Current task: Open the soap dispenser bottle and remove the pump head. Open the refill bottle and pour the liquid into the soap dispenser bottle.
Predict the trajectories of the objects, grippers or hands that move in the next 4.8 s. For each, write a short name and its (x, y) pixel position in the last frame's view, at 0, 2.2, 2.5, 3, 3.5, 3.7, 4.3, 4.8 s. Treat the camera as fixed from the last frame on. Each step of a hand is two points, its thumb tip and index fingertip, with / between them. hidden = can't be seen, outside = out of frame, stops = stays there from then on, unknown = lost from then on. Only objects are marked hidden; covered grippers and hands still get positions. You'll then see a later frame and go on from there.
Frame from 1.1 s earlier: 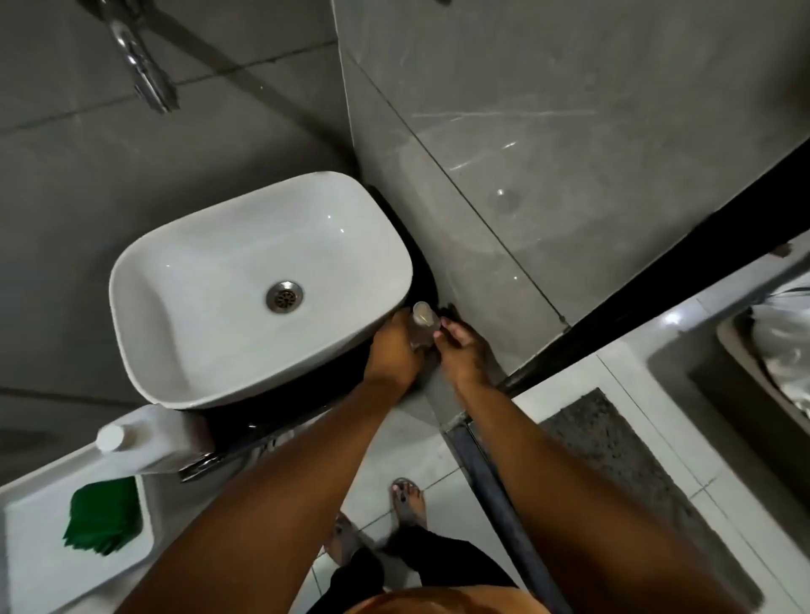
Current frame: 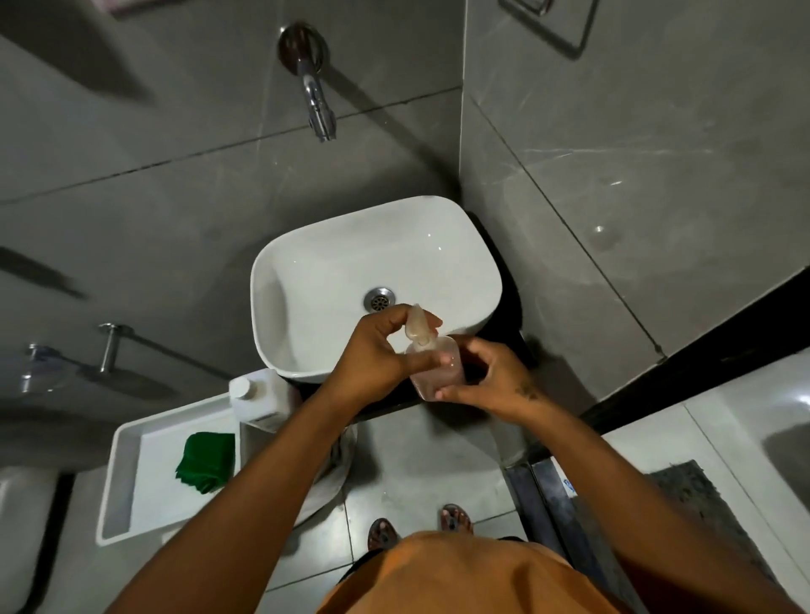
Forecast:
clear pink soap dispenser bottle: (437, 368) (481, 357) (487, 353) stops
pump head with tube: (419, 325) (384, 386) (382, 384) (386, 384) (386, 387) (386, 387) (390, 396) (375, 399)
left hand: (445, 359)/(439, 326) (385, 388)/(382, 384) (383, 390)/(376, 389) (384, 385)/(371, 391) (378, 396)/(373, 401) (382, 397)/(368, 400) (276, 440)/(238, 396) (280, 426)/(249, 388)
right hand: (430, 394)/(433, 339) (482, 375)/(488, 342) (492, 370)/(497, 338) (459, 413)/(464, 400) (425, 386)/(423, 386) (424, 385)/(421, 376) (406, 398)/(405, 384) (286, 372)/(297, 363)

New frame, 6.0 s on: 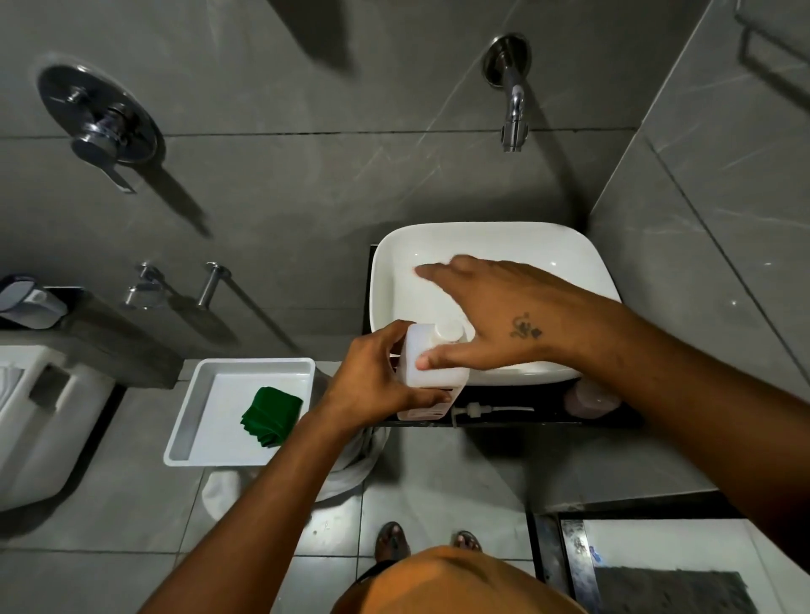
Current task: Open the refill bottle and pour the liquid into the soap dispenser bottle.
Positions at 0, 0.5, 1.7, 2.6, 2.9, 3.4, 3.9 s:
clear pink soap dispenser bottle: (591, 400) (591, 400) (585, 396) (580, 361) (563, 335) (554, 322) (555, 321)
white rectangular refill bottle: (433, 367) (407, 375) (404, 415) (469, 298) (468, 265) (462, 252) (463, 247)
small white screw cap: (449, 332) (459, 325) hidden (410, 399) stops
left hand: (448, 397)/(430, 338) (424, 404)/(402, 342) (421, 460)/(404, 390) (485, 348)/(482, 258) (471, 302)/(502, 217) (463, 289)/(504, 207) (460, 280)/(510, 200)
right hand: (421, 355)/(419, 284) (458, 340)/(439, 309) (556, 406)/(608, 419) (556, 381)/(612, 325) (538, 363)/(587, 300) (526, 352)/(581, 288) (526, 348)/(577, 281)

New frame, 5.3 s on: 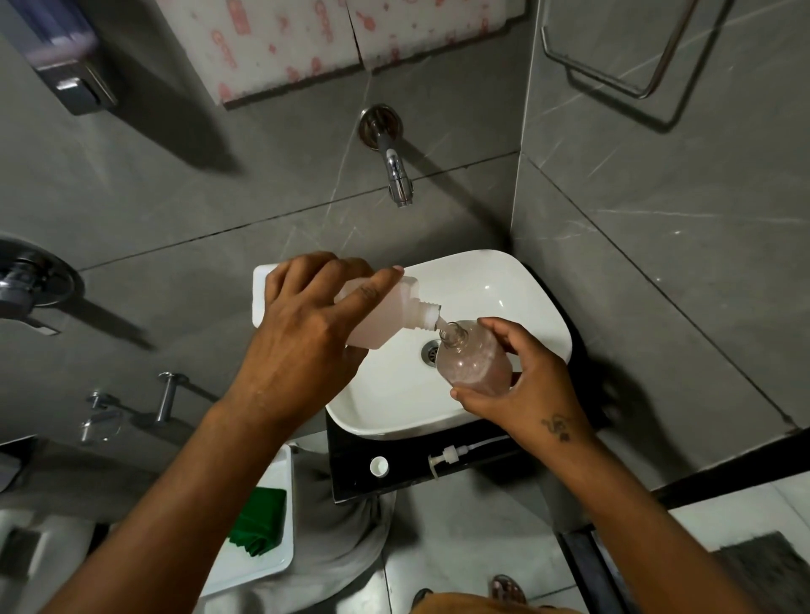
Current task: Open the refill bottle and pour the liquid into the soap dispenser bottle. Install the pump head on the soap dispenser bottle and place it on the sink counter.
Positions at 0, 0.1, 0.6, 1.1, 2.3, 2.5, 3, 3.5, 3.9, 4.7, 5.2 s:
clear pink soap dispenser bottle: (473, 360) (474, 360) (474, 359) (476, 358) (488, 386) (491, 398) (497, 409) (506, 417) (528, 432) (530, 432) (498, 433)
pump head with tube: (451, 454) (451, 454) (451, 454) (451, 454) (451, 454) (451, 454) (451, 454) (451, 454) (454, 453) (405, 410) (431, 384)
white rectangular refill bottle: (354, 308) (354, 308) (354, 308) (357, 307) (293, 434) (297, 465) (310, 462) (316, 452) stops
left hand: (360, 341)/(380, 265) (359, 342)/(378, 266) (357, 341)/(378, 265) (356, 345)/(380, 268) (326, 456)/(297, 402) (319, 485)/(302, 439) (328, 482)/(312, 441) (388, 508)/(358, 491) (453, 463)/(448, 438) (405, 419)/(401, 401) (421, 394)/(441, 371)
right hand: (450, 394)/(475, 322) (450, 393)/(475, 323) (451, 393)/(475, 323) (451, 392)/(475, 324) (470, 422)/(491, 355) (475, 440)/(498, 368) (485, 447)/(500, 385) (488, 453)/(511, 389) (510, 469)/(533, 406) (508, 463)/(534, 401) (480, 466)/(503, 400)

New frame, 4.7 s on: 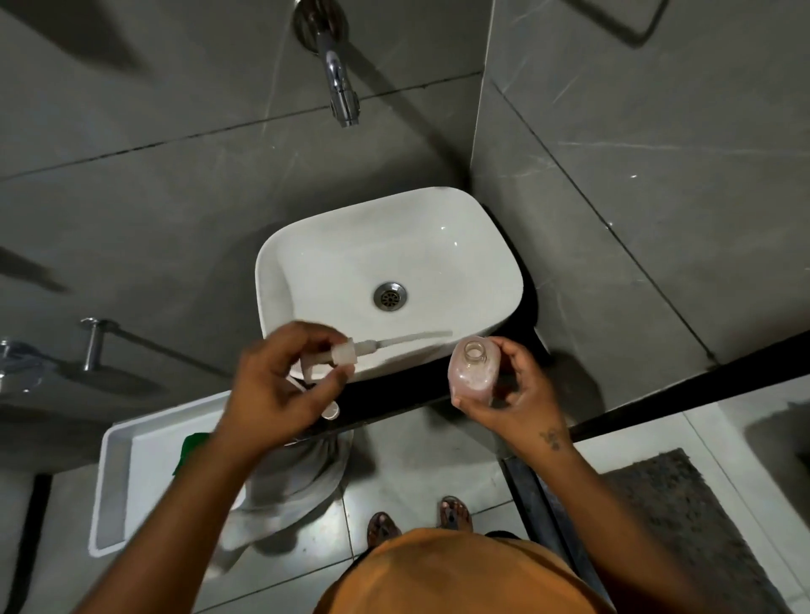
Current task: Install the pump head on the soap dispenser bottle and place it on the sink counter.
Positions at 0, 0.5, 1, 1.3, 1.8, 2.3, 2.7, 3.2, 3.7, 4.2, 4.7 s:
clear pink soap dispenser bottle: (473, 372) (442, 373) (427, 363) (414, 362) (408, 354) (402, 355) (401, 362) (402, 362) (405, 377) (434, 397) (471, 374)
pump head with tube: (343, 353) (368, 325) (412, 329) (387, 321) (390, 316) (390, 316) (387, 322) (385, 325) (377, 337) (416, 341) (475, 347)
left hand: (343, 363)/(339, 343) (358, 336)/(379, 311) (420, 354)/(419, 324) (416, 353)/(412, 320) (403, 343)/(399, 314) (384, 345)/(390, 312) (395, 348)/(389, 312) (394, 350)/(390, 322) (399, 364)/(396, 338) (411, 414)/(420, 338) (481, 393)/(470, 349)
right hand: (450, 402)/(479, 342) (423, 406)/(448, 341) (405, 394)/(431, 329) (390, 395)/(414, 327) (385, 388)/(409, 322) (377, 392)/(402, 324) (377, 396)/(401, 324) (378, 398)/(401, 329) (396, 410)/(395, 328) (457, 419)/(410, 360) (498, 382)/(494, 365)

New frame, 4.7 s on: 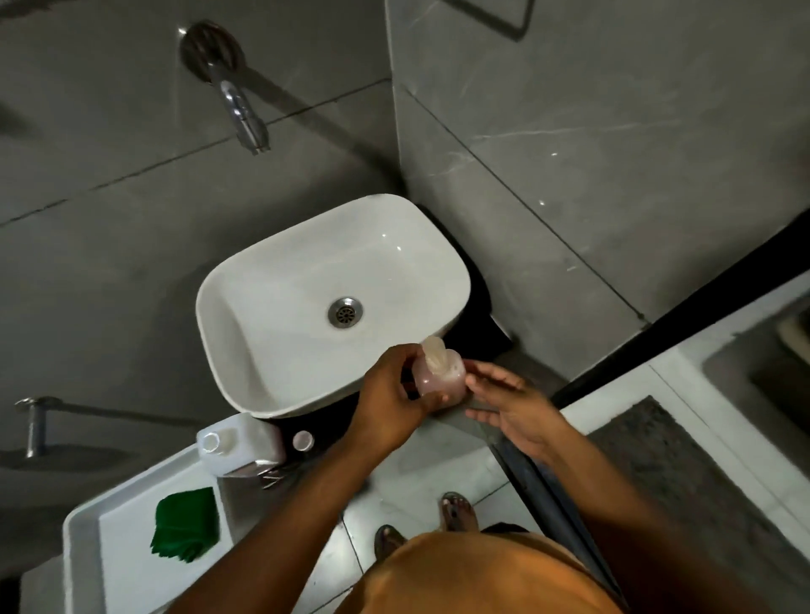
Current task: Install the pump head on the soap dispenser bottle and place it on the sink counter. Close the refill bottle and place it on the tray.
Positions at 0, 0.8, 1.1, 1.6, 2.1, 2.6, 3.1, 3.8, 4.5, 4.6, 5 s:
clear pink soap dispenser bottle: (440, 379) (482, 341) stops
pump head with tube: (435, 353) (491, 323) (490, 320) (501, 315) stops
white rectangular refill bottle: (243, 446) (243, 446) (243, 446) (243, 446) (243, 446) (244, 446) (282, 459) (329, 412) (326, 403) stops
small white screw cap: (302, 441) (302, 441) (302, 441) (302, 441) (302, 441) (306, 441) (307, 426) (327, 375) stops
left hand: (451, 396)/(432, 355) (487, 352)/(467, 331) (486, 350)/(472, 332) (432, 398)/(408, 385) (270, 492)/(213, 495) (248, 473)/(224, 425) (297, 488)/(266, 430) (344, 428)/(307, 377) (341, 422)/(302, 371) (344, 424)/(305, 371) (347, 421)/(308, 368)
right hand: (467, 381)/(462, 364) (500, 336)/(498, 327) (500, 333)/(498, 324) (472, 381)/(470, 376) (302, 461)/(316, 433) (298, 454)/(313, 435) (310, 444)/(288, 411) (304, 392)/(330, 364) (335, 396)/(323, 365) (326, 402)/(348, 362) (335, 397)/(336, 368)

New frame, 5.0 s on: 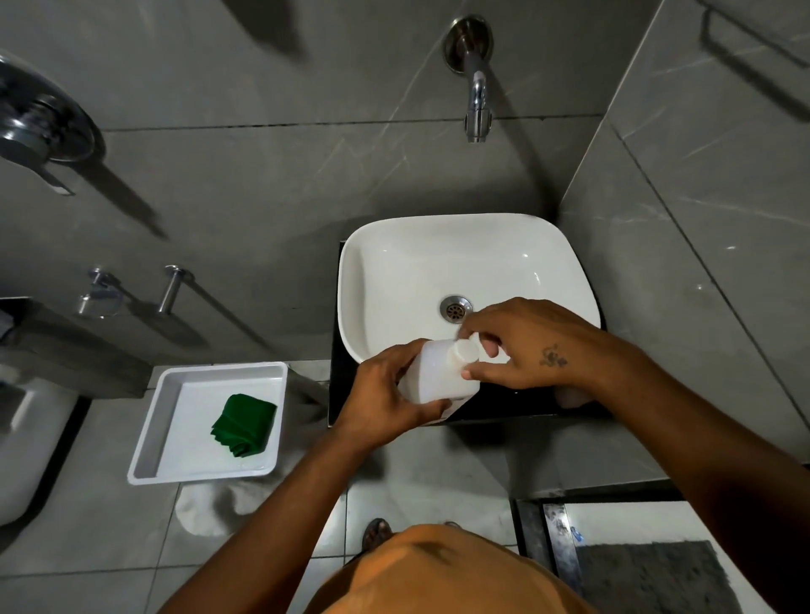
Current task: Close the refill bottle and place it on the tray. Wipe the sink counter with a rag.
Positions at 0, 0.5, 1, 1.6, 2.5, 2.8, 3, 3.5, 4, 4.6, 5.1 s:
white rectangular refill bottle: (439, 377) (445, 374) (440, 372) (198, 417) (154, 431) stops
small white screw cap: (464, 352) (471, 345) (449, 343) (179, 398) (133, 422) (133, 423) (133, 423) (133, 423) (133, 423) (133, 423) hidden
folded green rag: (243, 424) (243, 424) (243, 424) (243, 424) (243, 424) (243, 424) (243, 424) (235, 416) (251, 413) (483, 409) (499, 404)
left hand: (447, 402)/(431, 341) (452, 397)/(435, 338) (437, 396)/(411, 337) (191, 439)/(170, 396) (148, 446)/(137, 424) (144, 463)/(116, 457) (184, 472)/(180, 459) (206, 473)/(199, 456) (203, 437)/(195, 412) (431, 352)/(432, 313) (442, 355)/(443, 321)
right hand: (464, 376)/(470, 351) (474, 369)/(479, 339) (462, 349)/(446, 360) (221, 394)/(226, 391) (174, 413)/(175, 410) (201, 405)/(212, 403) (227, 429)/(237, 409) (239, 435)/(231, 407) (266, 432)/(251, 396) (498, 443)/(478, 406) (488, 399)/(511, 391)

